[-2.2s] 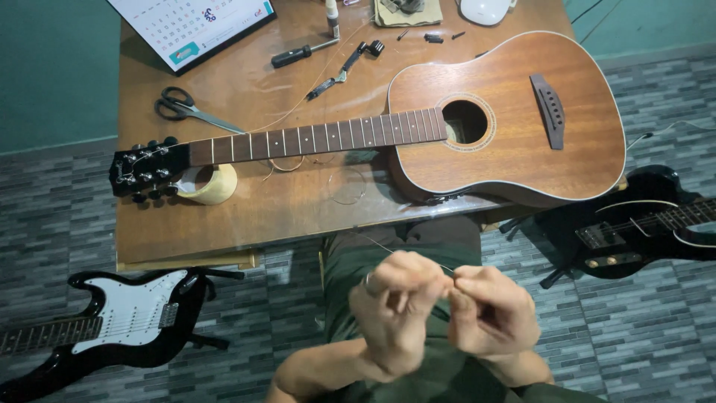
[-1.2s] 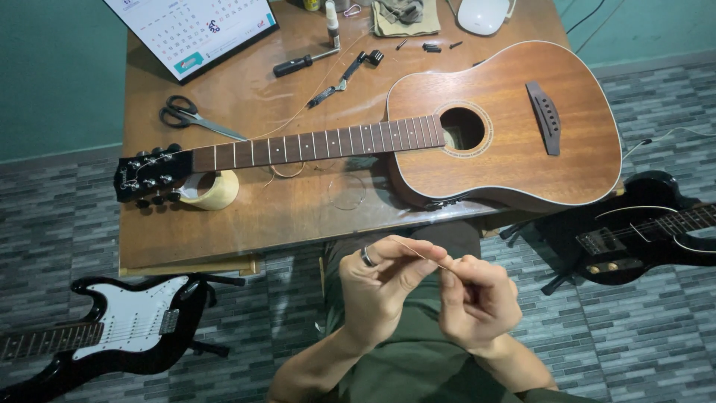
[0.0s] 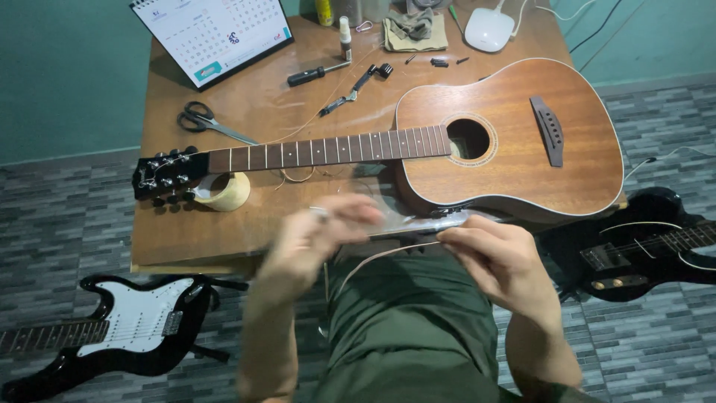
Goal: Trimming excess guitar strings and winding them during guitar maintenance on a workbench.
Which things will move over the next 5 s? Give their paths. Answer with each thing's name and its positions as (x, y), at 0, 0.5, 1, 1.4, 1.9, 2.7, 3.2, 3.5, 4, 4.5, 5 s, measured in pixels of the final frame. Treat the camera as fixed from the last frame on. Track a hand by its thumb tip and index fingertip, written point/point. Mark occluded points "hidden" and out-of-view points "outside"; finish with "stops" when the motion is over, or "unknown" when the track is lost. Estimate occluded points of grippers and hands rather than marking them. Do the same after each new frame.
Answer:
bronze guitar string: (386, 253) (411, 232) (384, 206) (396, 232) (403, 233) (397, 235) (397, 228) (402, 227) (409, 244) (396, 254) (395, 258)
left hand: (341, 225)/(373, 201) (406, 239)/(414, 257) (338, 216)/(359, 232) (386, 226)/(378, 191) (400, 227)/(400, 231) (403, 228)/(412, 223) (388, 209)/(404, 209) (390, 216)/(403, 210) (403, 221)/(416, 213) (398, 228)/(401, 235) (391, 234)/(404, 224)
right hand: (449, 241)/(439, 241) (424, 233)/(412, 230) (391, 257)/(396, 244) (407, 266)/(416, 273) (420, 228)/(414, 231) (411, 226)/(412, 216) (417, 223)/(414, 218) (416, 217)/(416, 214) (424, 216)/(424, 213) (413, 237)/(407, 233) (409, 242)/(405, 241)

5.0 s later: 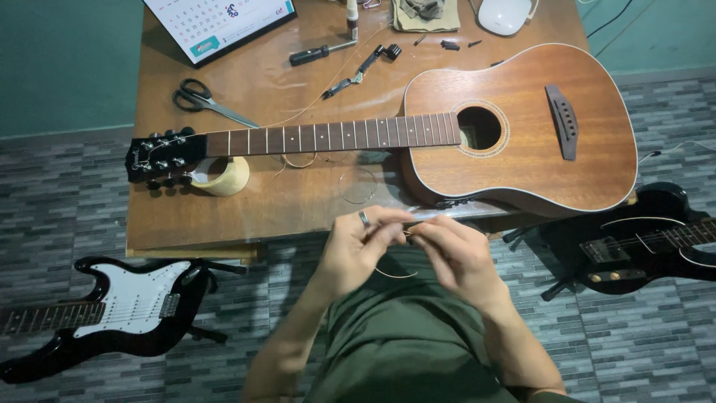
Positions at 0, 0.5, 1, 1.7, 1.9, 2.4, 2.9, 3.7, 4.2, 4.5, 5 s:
bronze guitar string: (401, 251) (405, 240) (396, 228) (407, 227) (405, 227) (403, 244) (401, 240) (398, 244) (408, 242) (409, 254) (412, 251)
left hand: (397, 226)/(411, 216) (398, 226)/(402, 227) (384, 214)/(385, 220) (396, 216)/(408, 220) (394, 232)/(395, 218) (396, 231)/(406, 226) (395, 221)/(408, 226) (395, 231)/(388, 245) (402, 234)/(402, 227) (407, 262)/(410, 263) (408, 252)/(411, 245)
right hand: (416, 235)/(411, 234) (423, 223)/(413, 232) (420, 235)/(422, 219) (421, 233)/(417, 228) (417, 229)/(412, 224) (416, 229)/(406, 230) (414, 224)/(407, 230) (407, 237)/(399, 232) (425, 231)/(419, 234) (416, 251)/(416, 255) (426, 244)/(418, 246)

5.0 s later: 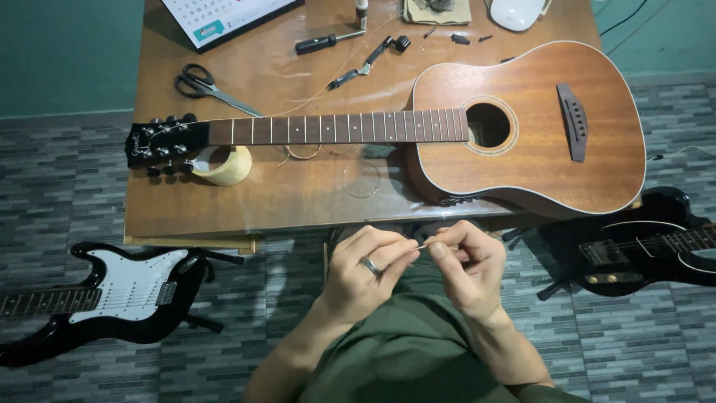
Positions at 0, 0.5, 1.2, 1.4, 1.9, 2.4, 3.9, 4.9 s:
bronze guitar string: (421, 247) (416, 243) (358, 211) (379, 227) (401, 234) (394, 225) (393, 228) (373, 210)
left hand: (417, 248)/(420, 242) (418, 265)/(414, 241) (314, 200)/(324, 222) (367, 207)/(388, 216) (383, 220)/(391, 243) (369, 212)/(377, 234) (366, 204)/(365, 231) (338, 197)/(341, 224)
right hand: (435, 240)/(426, 243) (432, 237)/(423, 236) (416, 232)/(410, 221) (412, 253)/(400, 248) (410, 216)/(398, 215) (412, 211)/(399, 206) (410, 223)/(400, 214) (415, 241)/(399, 230)

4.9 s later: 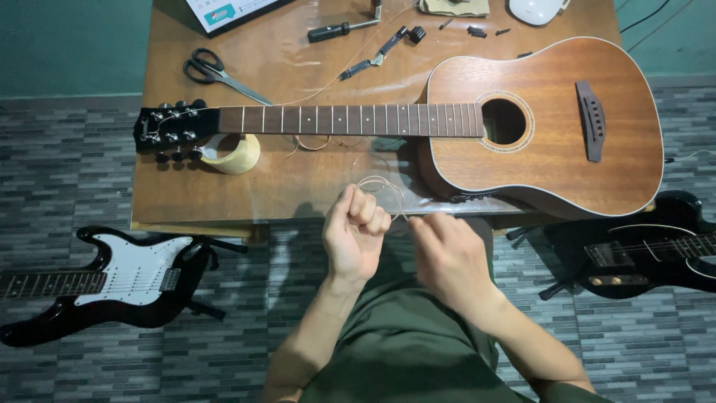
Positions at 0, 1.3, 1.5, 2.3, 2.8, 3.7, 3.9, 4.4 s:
bronze guitar string: (383, 201) (405, 216) (403, 217) (401, 213) (406, 222) stops
left hand: (348, 188)/(350, 215) (378, 193)/(371, 215) (376, 194)/(367, 217) (375, 198)/(371, 170) (401, 198)/(391, 222) (397, 202)/(385, 228) (393, 199)/(379, 228) (394, 203)/(385, 232)
right hand: (425, 235)/(409, 223) (449, 180)/(444, 192) (446, 179)/(438, 190) (421, 200)/(414, 201) (414, 209)/(405, 207) (407, 234)/(406, 216) (430, 194)/(415, 193) (418, 218)/(407, 203)

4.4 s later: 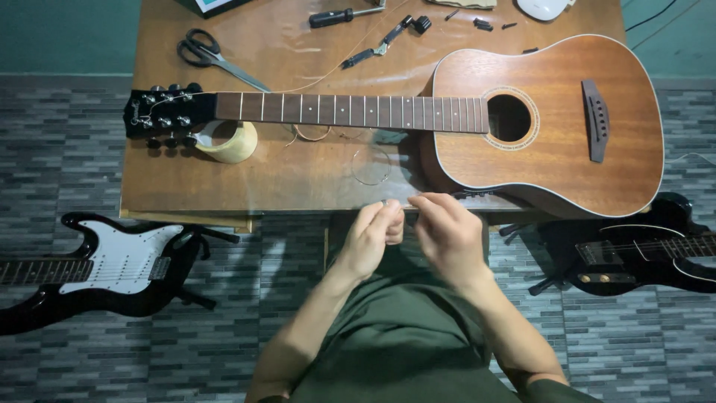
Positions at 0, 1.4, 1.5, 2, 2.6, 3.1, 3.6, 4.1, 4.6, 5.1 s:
bronze guitar string: (411, 218) (405, 213) (405, 211) (414, 219) (418, 245) (412, 231) (419, 228) (428, 229) (427, 233) (420, 235)
left hand: (397, 199)/(387, 229) (374, 197)/(378, 229) (374, 197)/(374, 226) (411, 210)/(388, 178) (414, 211)/(419, 236) (401, 201)/(406, 223) (400, 198)/(409, 222) (427, 221)/(433, 224) (420, 222)/(424, 227) (413, 217)/(416, 216)
right hand: (422, 214)/(411, 199) (458, 193)/(468, 181) (475, 193)/(504, 184) (433, 211)/(430, 203) (447, 201)/(444, 192) (426, 244)/(423, 221) (436, 223)/(440, 215) (456, 202)/(459, 190) (440, 212)/(428, 207) (430, 231)/(434, 212)

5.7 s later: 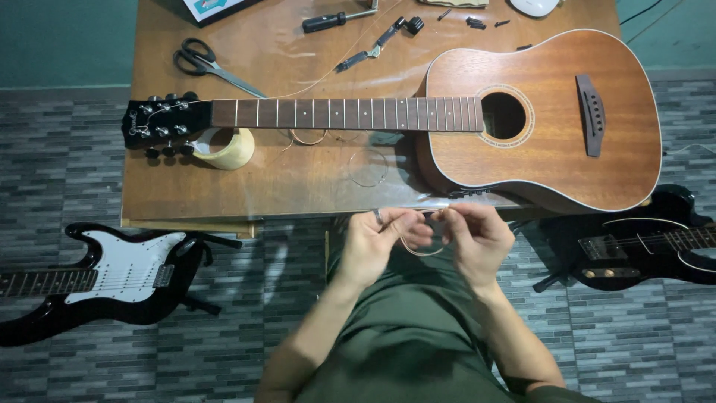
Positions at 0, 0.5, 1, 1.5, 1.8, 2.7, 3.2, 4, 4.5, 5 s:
left hand: (413, 214)/(423, 219) (412, 212)/(432, 213) (413, 231)/(425, 218) (411, 215)/(425, 199) (419, 217)/(423, 229) (413, 215)/(421, 232) (393, 201)/(405, 217) (401, 207)/(413, 223) (421, 218)/(422, 230) (413, 208)/(418, 229)
right hand: (446, 208)/(450, 202) (454, 206)/(464, 197) (465, 201)/(472, 198) (446, 211)/(454, 207) (439, 211)/(463, 196) (441, 243)/(435, 232) (423, 230)/(441, 207) (436, 213)/(449, 201) (440, 206)/(441, 201) (422, 222)/(426, 199)

